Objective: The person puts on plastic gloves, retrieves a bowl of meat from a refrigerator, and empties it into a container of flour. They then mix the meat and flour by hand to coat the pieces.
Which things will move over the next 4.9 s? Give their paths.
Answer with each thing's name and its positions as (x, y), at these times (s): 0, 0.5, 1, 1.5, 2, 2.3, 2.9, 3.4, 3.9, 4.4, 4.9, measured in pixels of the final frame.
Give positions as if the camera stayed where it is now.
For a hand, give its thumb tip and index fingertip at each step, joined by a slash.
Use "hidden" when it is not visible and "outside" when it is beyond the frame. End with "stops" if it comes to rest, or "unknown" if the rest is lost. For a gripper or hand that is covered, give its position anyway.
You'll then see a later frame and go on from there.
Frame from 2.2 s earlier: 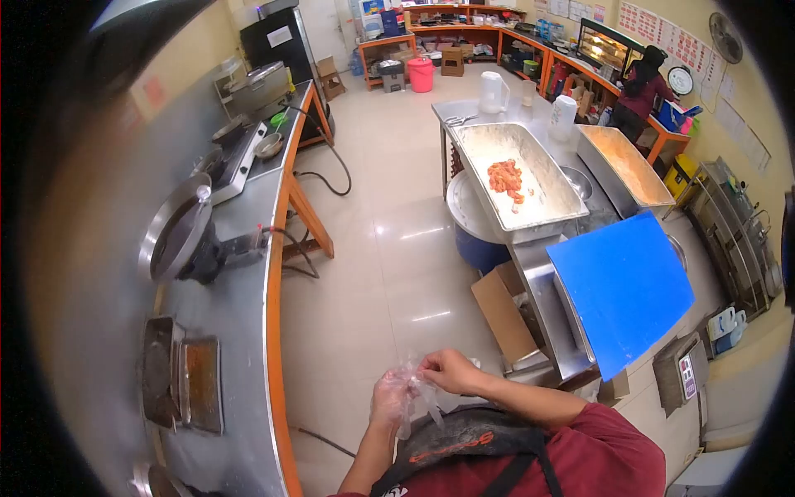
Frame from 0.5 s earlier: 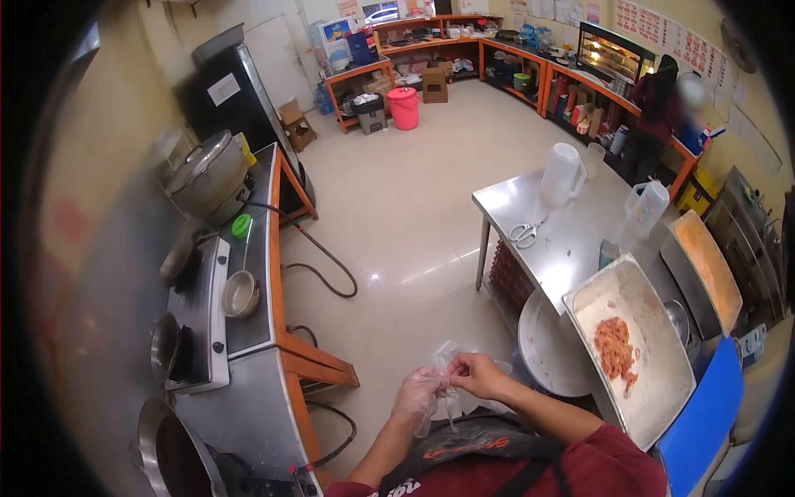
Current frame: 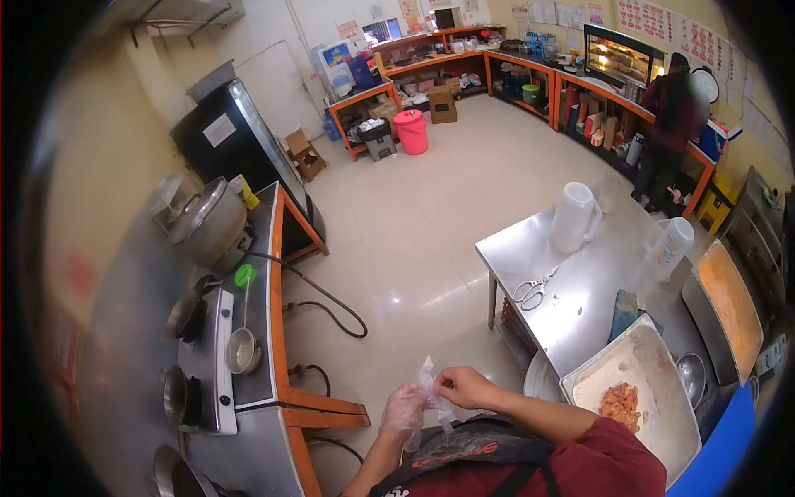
clear plastic glove: (431, 390) (447, 339) (429, 341) (406, 341) (400, 324) (404, 323) (395, 334) (423, 338) (457, 368) (520, 390) (638, 449)
left hand: (427, 390)/(429, 391) (424, 347)/(418, 350) (425, 339)/(426, 337) (400, 337)/(399, 336) (386, 326)/(384, 323) (391, 325)/(385, 327) (410, 359)/(408, 355) (418, 375)/(421, 368) (439, 373)/(439, 374) (487, 449)/(486, 441) (603, 480)/(615, 475)
right hand: (437, 389)/(440, 386) (464, 324)/(468, 325) (437, 334)/(442, 334) (414, 333)/(419, 333) (412, 330)/(417, 330) (425, 332)/(430, 335) (423, 355)/(420, 344) (447, 338)/(422, 338) (425, 396)/(433, 388) (534, 376)/(519, 368) (669, 449)/(657, 417)

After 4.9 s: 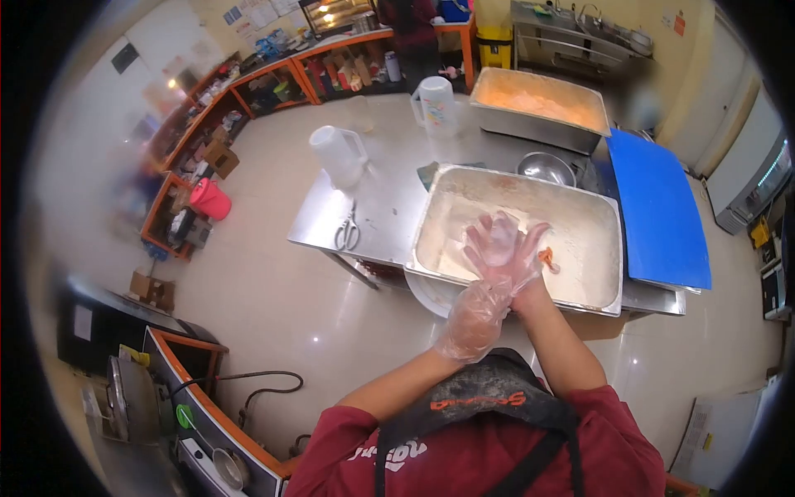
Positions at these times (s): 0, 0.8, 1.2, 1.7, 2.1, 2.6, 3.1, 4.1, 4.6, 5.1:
raw meat pieces: (544, 257) (544, 257) (509, 269) (503, 287) (502, 301) (509, 281) (506, 280) (512, 266) (504, 279) (522, 261)
left hand: (501, 299)/(508, 285) (505, 218)/(511, 213) (504, 232)/(501, 235) (504, 224)/(502, 223) (497, 255)/(480, 268) (511, 247)/(508, 238) (495, 273)/(498, 261) (522, 237)/(517, 220) (505, 237)/(497, 239) (530, 245)/(518, 240)
right hand: (541, 221)/(495, 212) (567, 208)/(563, 215) (527, 241)/(527, 238) (526, 224)/(530, 222) (540, 249)/(552, 245) (520, 258)/(527, 241) (508, 272)/(517, 254) (541, 261)/(540, 225) (534, 248)/(540, 236) (538, 248)/(551, 236)

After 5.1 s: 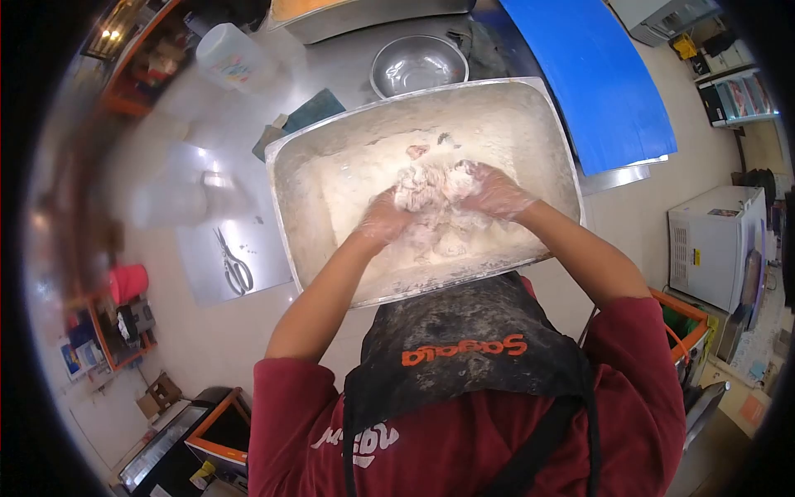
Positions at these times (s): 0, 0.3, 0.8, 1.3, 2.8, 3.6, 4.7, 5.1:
raw meat pieces: (434, 199) (426, 204) (433, 211) (435, 197) (424, 208) (419, 223) (431, 207) (424, 201)
left hand: (438, 210)/(417, 192) (402, 205)/(380, 185) (397, 208)/(383, 207) (431, 195)/(425, 187) (415, 208)/(396, 167) (388, 191)/(381, 186) (422, 205)/(411, 193) (416, 191)/(397, 166)
right hand: (452, 208)/(461, 169) (471, 220)/(458, 176) (462, 200)/(468, 176) (444, 207)/(447, 166) (435, 203)/(428, 164) (445, 200)/(438, 182) (459, 222)/(454, 189) (433, 193)/(414, 165)

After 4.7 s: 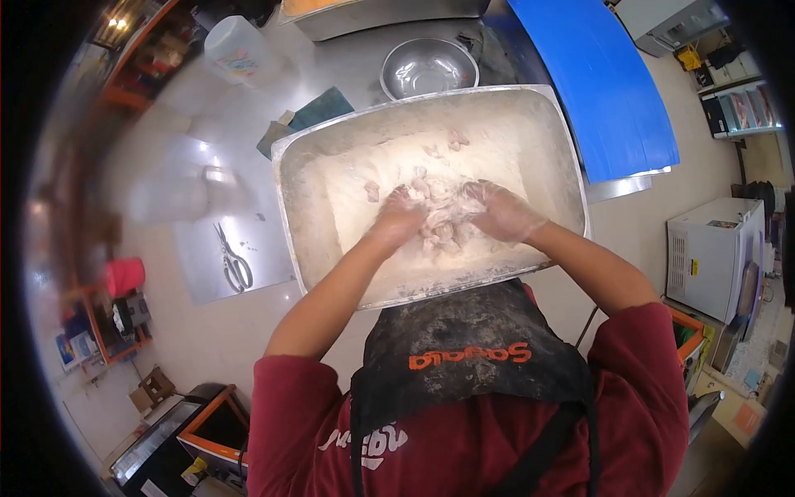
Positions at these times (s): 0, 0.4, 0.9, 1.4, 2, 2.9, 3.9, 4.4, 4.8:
raw meat pieces: (439, 211) (431, 205) (441, 211) (439, 224) (458, 224) (444, 208) (453, 222) (436, 204) (430, 212)
left hand: (429, 208)/(418, 196) (423, 194)/(405, 168) (401, 181)/(380, 185) (427, 216)/(407, 226) (462, 209)/(448, 217) (431, 184)/(425, 182) (449, 201)/(445, 207) (422, 200)/(412, 155) (398, 203)/(388, 190)
right hand: (467, 227)/(462, 194) (441, 196)/(422, 168) (442, 169)/(437, 145) (474, 240)/(468, 189) (466, 248)/(479, 196) (466, 199)/(450, 165) (449, 247)/(468, 201) (451, 188)/(431, 158) (465, 204)/(455, 163)

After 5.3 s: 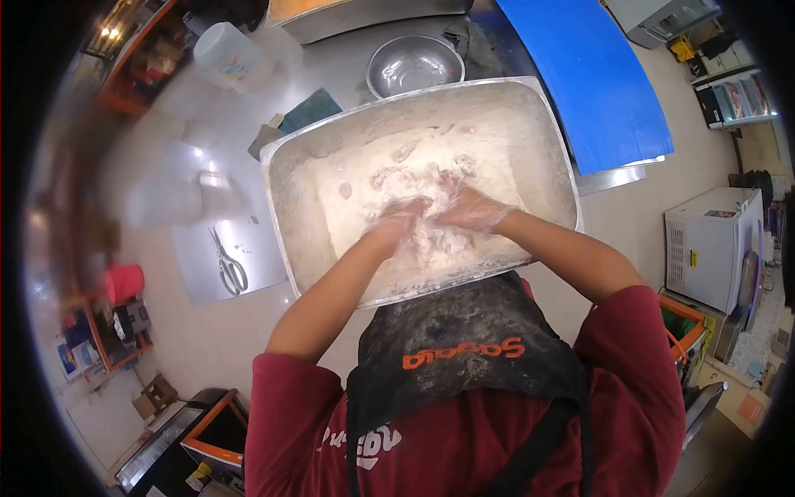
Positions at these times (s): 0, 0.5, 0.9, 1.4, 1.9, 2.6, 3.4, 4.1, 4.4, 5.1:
raw meat pieces: (431, 209) (432, 203) (417, 215) (408, 218) (423, 200) (431, 196) (414, 214) (411, 203) (411, 214) (414, 220)
left hand: (435, 212)/(425, 206) (416, 204)/(405, 167) (394, 207)/(369, 180) (377, 226)/(361, 210) (400, 208)/(388, 189) (405, 157)/(404, 148) (403, 230)/(403, 223) (409, 204)/(388, 194) (395, 219)/(382, 178) (416, 226)/(400, 225)
right hand: (434, 223)/(449, 173) (436, 199)/(427, 163) (420, 186)/(400, 160) (461, 208)/(466, 167) (450, 233)/(445, 175) (435, 146)/(441, 140) (439, 228)/(446, 189) (442, 242)/(431, 186) (421, 203)/(393, 170) (417, 236)/(427, 182)

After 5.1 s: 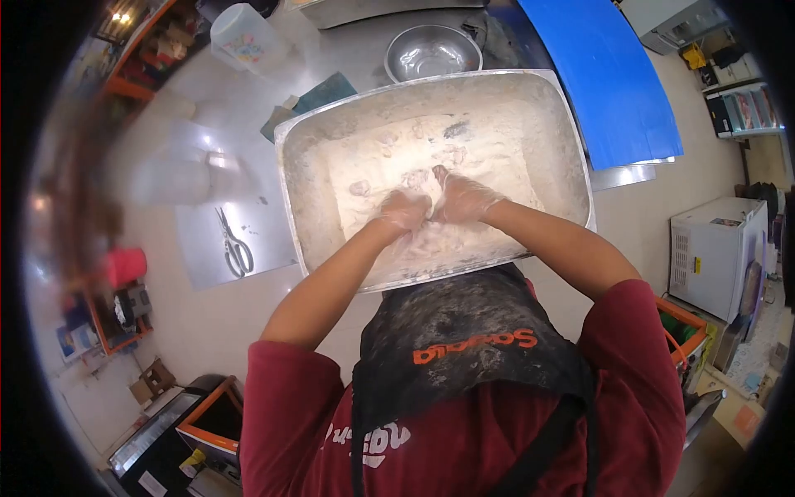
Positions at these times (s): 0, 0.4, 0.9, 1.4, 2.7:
raw meat pieces: (427, 205) (428, 212) (426, 193) (421, 183) (450, 195)
left hand: (429, 212)/(412, 211) (409, 221)/(390, 218) (430, 206)/(405, 190) (418, 197)/(392, 163) (449, 179)/(436, 192)
right hand: (431, 220)/(442, 168) (469, 224)/(478, 181) (460, 222)/(435, 177) (434, 196)/(428, 156) (454, 215)/(464, 167)

